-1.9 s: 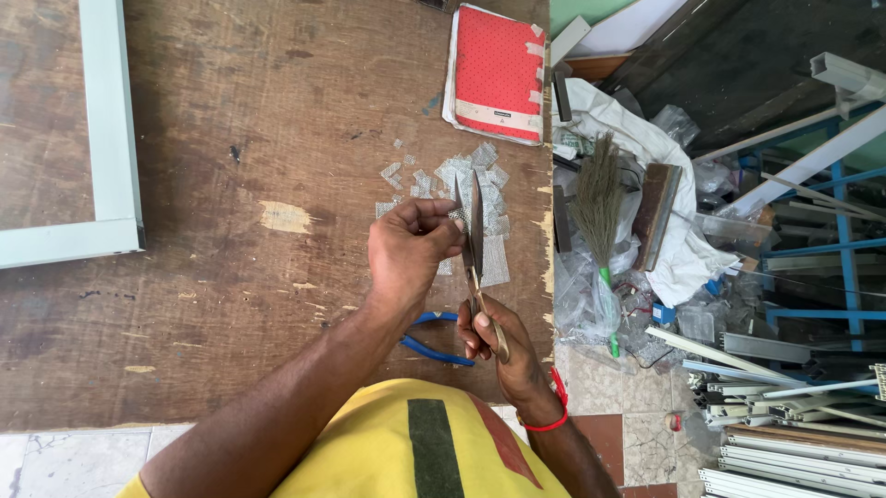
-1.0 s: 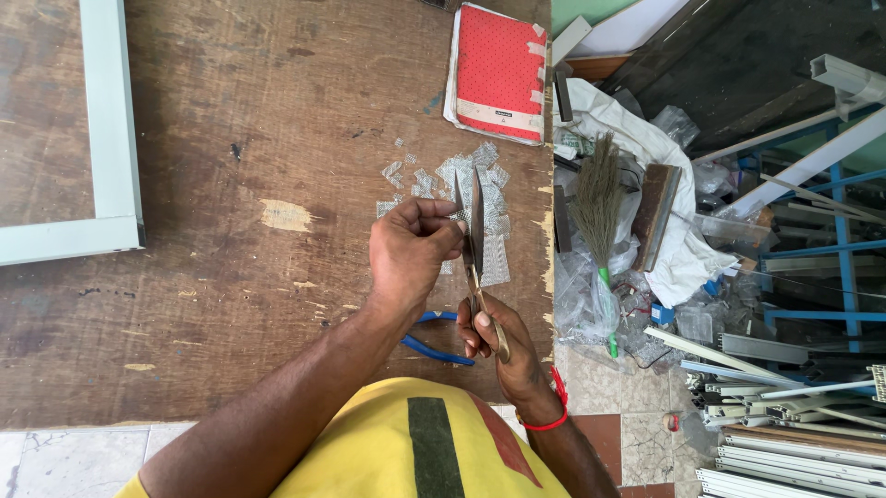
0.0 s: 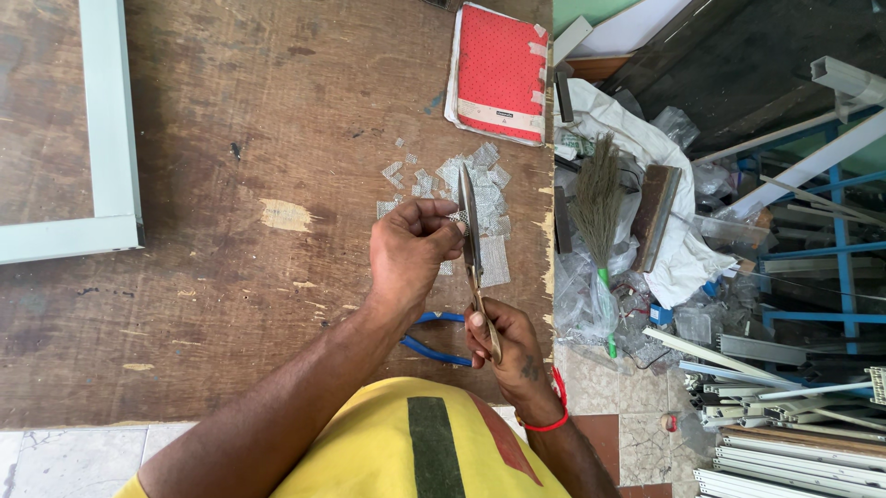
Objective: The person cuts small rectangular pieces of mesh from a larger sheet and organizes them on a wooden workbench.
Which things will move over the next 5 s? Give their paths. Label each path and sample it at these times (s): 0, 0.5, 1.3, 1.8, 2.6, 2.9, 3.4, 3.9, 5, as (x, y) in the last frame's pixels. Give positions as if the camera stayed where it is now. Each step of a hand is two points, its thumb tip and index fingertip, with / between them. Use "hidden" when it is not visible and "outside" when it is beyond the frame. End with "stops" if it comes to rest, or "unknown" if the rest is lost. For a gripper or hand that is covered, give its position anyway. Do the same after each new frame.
right hand: (475, 313)/(465, 331) (486, 316)/(462, 326) (487, 315)/(471, 332) (491, 318)/(470, 332) (495, 317)/(474, 332) (491, 318)/(472, 332) stops

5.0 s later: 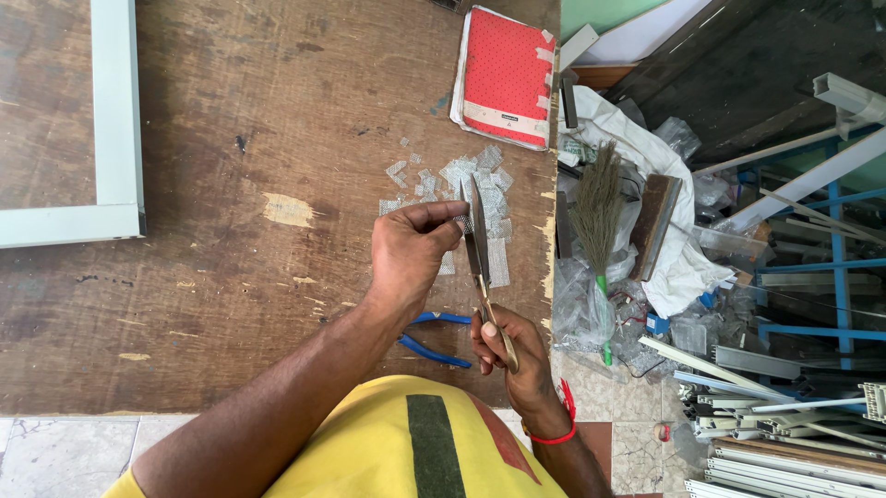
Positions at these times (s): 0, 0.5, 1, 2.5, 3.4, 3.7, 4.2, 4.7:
large brass-handled scissors: (482, 281) (486, 281) (508, 281) (496, 273) (496, 251) stops
left hand: (457, 226)/(462, 208) (455, 226)/(449, 202) (442, 220)/(450, 204) (445, 232)/(444, 224) (464, 231)/(462, 229) stops
right hand: (490, 322)/(474, 338) (482, 324)/(473, 339) (518, 319)/(490, 332) (493, 310)/(516, 294) (479, 229)/(485, 227) (479, 230)/(477, 227) (480, 236)/(481, 227) (475, 240)/(479, 231)

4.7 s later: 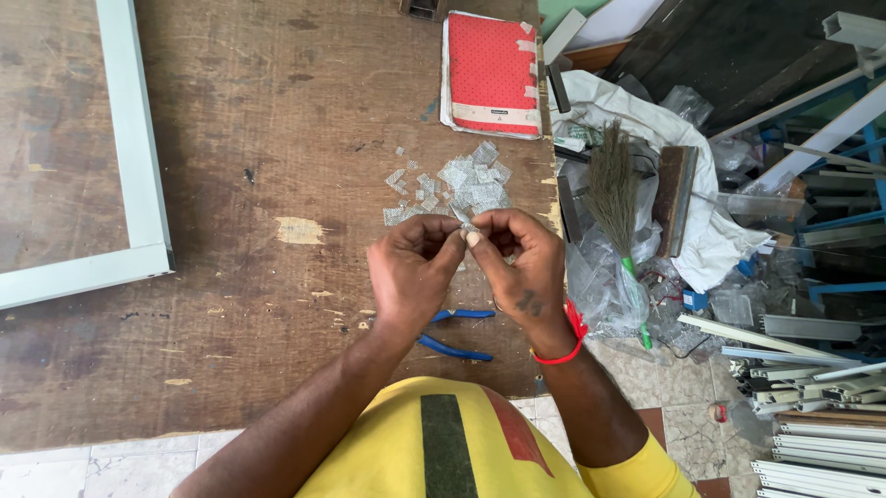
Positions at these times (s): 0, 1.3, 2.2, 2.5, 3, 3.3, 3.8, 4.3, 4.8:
large brass-handled scissors: (490, 246) (490, 246) (490, 246) (490, 246) (490, 246) (490, 246) (510, 238) (573, 231) (617, 275)
small wire mesh piece: (467, 232) (470, 244) (468, 246) (399, 220) hidden hidden hidden hidden hidden
larger wire mesh sheet: (508, 247) (508, 247) (508, 247) (508, 247) (508, 247) (508, 247) (508, 247) (508, 247) (506, 223)
left hand: (462, 231)/(460, 223) (465, 245)/(464, 237) (458, 250)/(459, 244) (392, 235)/(385, 216) (451, 261)/(445, 228) (463, 270)/(456, 226) (475, 267)/(475, 253) (501, 251)/(496, 221) (497, 228)/(489, 214)
right hand: (471, 236)/(474, 227) (481, 244)/(481, 238) (474, 250)/(473, 239) (516, 255)/(517, 244) (518, 293)/(529, 261) (520, 288)/(529, 256) (520, 283)/(526, 264) (573, 306)/(566, 284) (576, 354)/(563, 342)

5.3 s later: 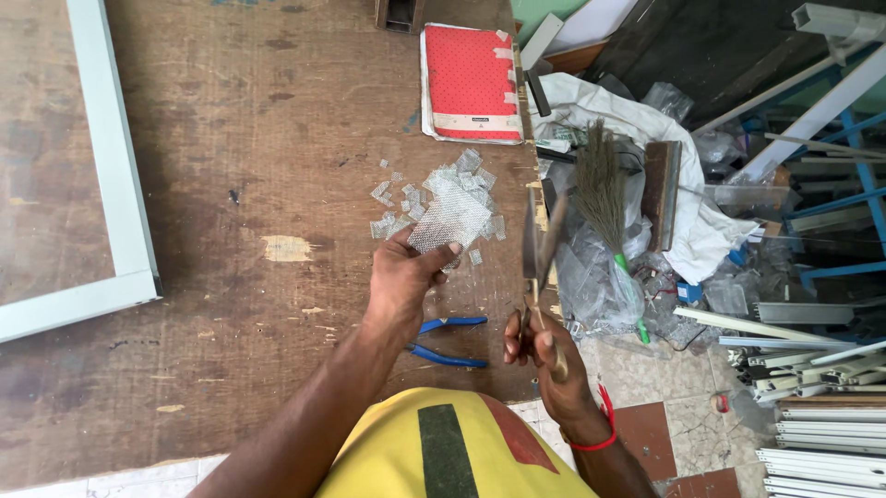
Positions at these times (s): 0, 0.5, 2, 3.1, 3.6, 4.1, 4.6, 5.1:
large brass-handled scissors: (534, 288) (507, 294) (507, 294) (510, 297) (510, 297) (494, 302) stops
larger wire mesh sheet: (450, 225) (453, 242) (463, 255) (466, 258) (468, 261) (454, 251) (458, 263) (460, 269)
left hand: (457, 247)/(450, 235) (459, 255)/(455, 241) (472, 268)/(465, 250) (457, 281)/(449, 236) (458, 283)/(452, 238) (456, 257)/(453, 259) (463, 265)/(470, 267) (463, 269)/(469, 274)
right hand: (551, 335)/(511, 335) (521, 341)/(499, 351) (518, 341)/(509, 355) (540, 341)/(511, 353) (536, 343)/(516, 357) (523, 350)/(501, 364) (525, 345)/(498, 351) (527, 348)/(501, 353)

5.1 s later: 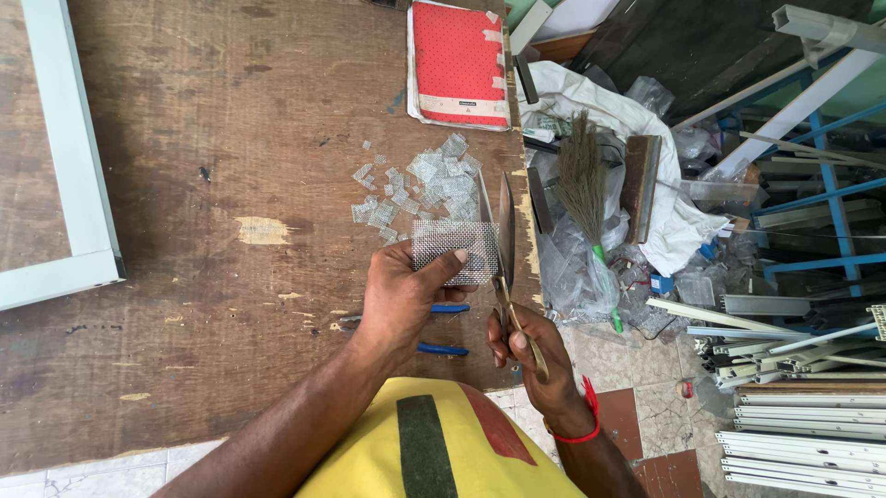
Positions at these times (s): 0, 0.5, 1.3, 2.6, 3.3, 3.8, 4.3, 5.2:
large brass-handled scissors: (503, 282) (503, 284) (508, 290) (536, 279) (505, 284) (495, 288) (493, 289) (502, 286)
larger wire mesh sheet: (455, 253) (455, 254) (450, 248) (434, 225) (452, 239) stops
left hand: (459, 254)/(465, 258) (459, 256)/(464, 257) (456, 251)/(450, 253) (423, 227)/(447, 225) (460, 249)/(451, 239) (457, 250)/(445, 246) (458, 251)/(444, 253) (458, 253)/(450, 247)
right hand: (521, 335)/(492, 339) (518, 336)/(499, 346) (524, 341)/(522, 361) (552, 328)/(515, 329) (517, 334)/(488, 340) (505, 340)/(484, 346) (500, 338)/(482, 349) (512, 334)/(483, 342)

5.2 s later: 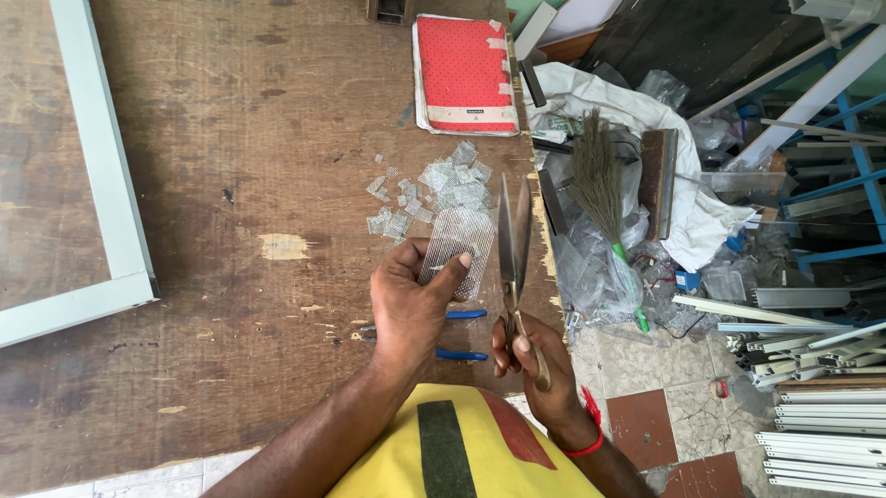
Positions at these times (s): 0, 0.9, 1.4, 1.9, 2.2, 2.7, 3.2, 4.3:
large brass-handled scissors: (511, 290) (529, 281) (515, 289) (490, 303) (490, 303) (487, 303) (493, 293) (494, 290)
larger wire mesh sheet: (457, 253) (466, 256) (437, 244) (423, 241) (425, 242) (424, 243) (444, 245) (439, 246)
left hand: (464, 260)/(457, 255) (456, 261)/(431, 241) (429, 235)/(428, 229) (419, 231)/(413, 210) (418, 230)/(411, 212) (418, 233)/(411, 215) (453, 253)/(436, 224) (453, 252)/(438, 224)
right hand: (522, 338)/(496, 347) (534, 328)/(507, 334) (523, 338)/(501, 345) (507, 355)/(493, 365) (501, 353)/(490, 364) (498, 353)/(487, 365) (504, 343)/(481, 346) (501, 340)/(485, 348)

